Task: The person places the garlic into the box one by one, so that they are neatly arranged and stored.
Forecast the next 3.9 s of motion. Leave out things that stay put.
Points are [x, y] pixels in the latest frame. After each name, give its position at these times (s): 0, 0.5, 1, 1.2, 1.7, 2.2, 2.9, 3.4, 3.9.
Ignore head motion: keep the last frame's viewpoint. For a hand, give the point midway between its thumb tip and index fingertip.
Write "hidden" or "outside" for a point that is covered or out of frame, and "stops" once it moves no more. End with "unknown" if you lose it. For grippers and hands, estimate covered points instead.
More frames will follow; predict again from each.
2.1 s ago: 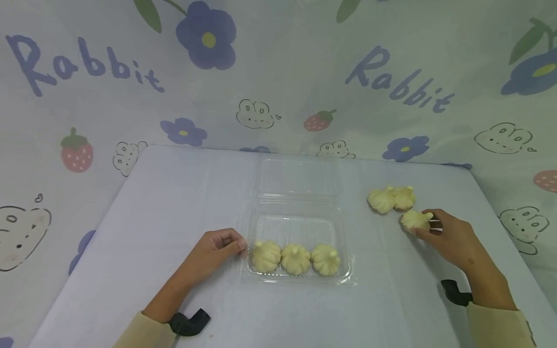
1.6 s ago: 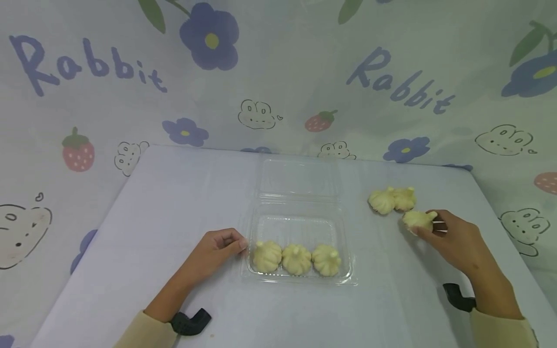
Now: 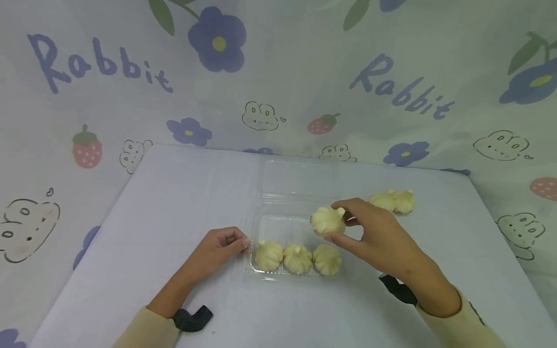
garlic bulb: [327, 221] [295, 228] [285, 227] [281, 225] [273, 227] stops
right hand: [325, 225] [290, 231] [281, 229] [276, 227] [269, 227] [266, 229] [269, 231] [272, 226] [291, 222]

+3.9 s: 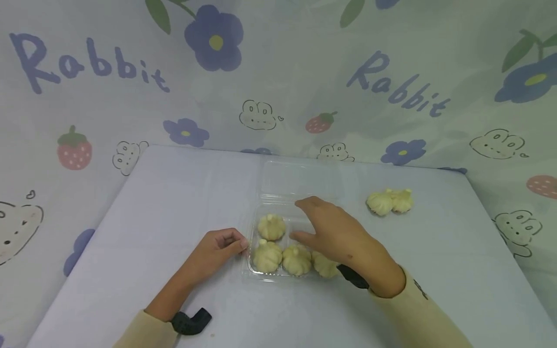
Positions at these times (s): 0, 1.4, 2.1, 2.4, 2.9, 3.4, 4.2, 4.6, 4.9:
right hand: [289, 222] [380, 195] [382, 198] [380, 200] [379, 205] stops

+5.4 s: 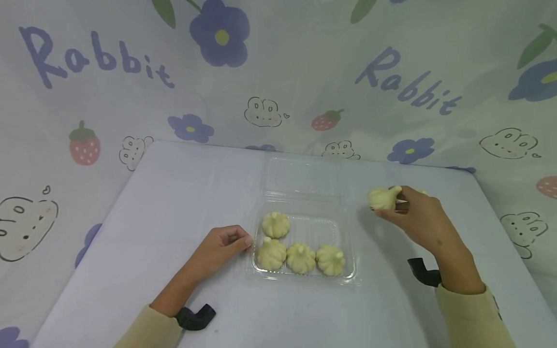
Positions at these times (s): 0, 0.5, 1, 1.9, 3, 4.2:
garlic bulb: [383, 199] [362, 203] [335, 212] [311, 225] [303, 228] [303, 229]
right hand: [381, 205] [358, 209] [332, 217] [308, 229] [301, 230] [335, 217]

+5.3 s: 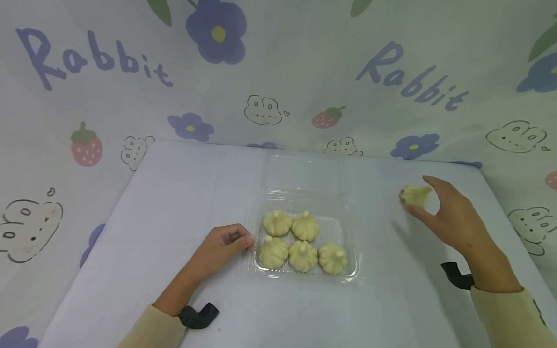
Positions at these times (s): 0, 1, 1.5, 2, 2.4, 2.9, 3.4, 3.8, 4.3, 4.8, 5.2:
garlic bulb: [415, 196] [415, 196] [415, 195] [415, 197] [416, 197] [400, 196] [371, 206] [349, 215] [337, 222] [333, 226] [331, 226]
right hand: [414, 192] [415, 194] [414, 196] [414, 197] [415, 198] [396, 198] [369, 209] [348, 219] [336, 227] [331, 232] [330, 230]

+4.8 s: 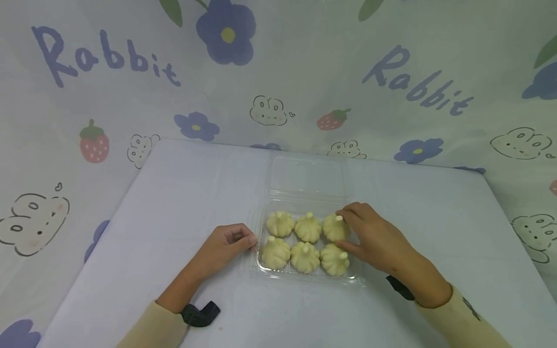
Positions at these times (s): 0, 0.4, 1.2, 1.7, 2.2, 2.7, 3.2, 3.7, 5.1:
left hand: [249, 245] [249, 245] [250, 245] [249, 243] [245, 196] [260, 171] [264, 171] [264, 167] [257, 183]
right hand: [334, 233] [333, 232] [334, 230] [336, 225] [353, 199] [353, 179] [351, 182] [356, 177] [369, 188]

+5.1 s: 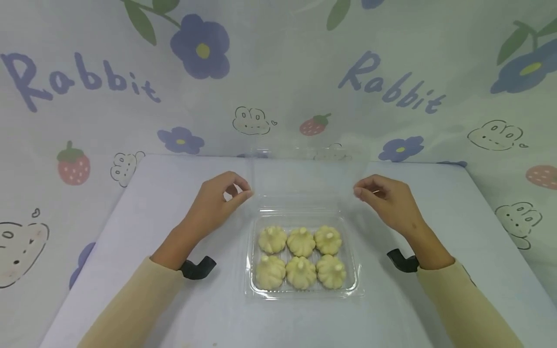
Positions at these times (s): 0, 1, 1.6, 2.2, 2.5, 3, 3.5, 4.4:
clear plastic clamshell box: [302, 238] [303, 249] [303, 252] [303, 253] [303, 253] [303, 252] [302, 249] hidden
left hand: [243, 193] [238, 231] [240, 240] [243, 248] stops
right hand: [354, 190] [359, 232] [354, 243] [356, 257] [356, 260] [353, 260] [352, 257] unknown

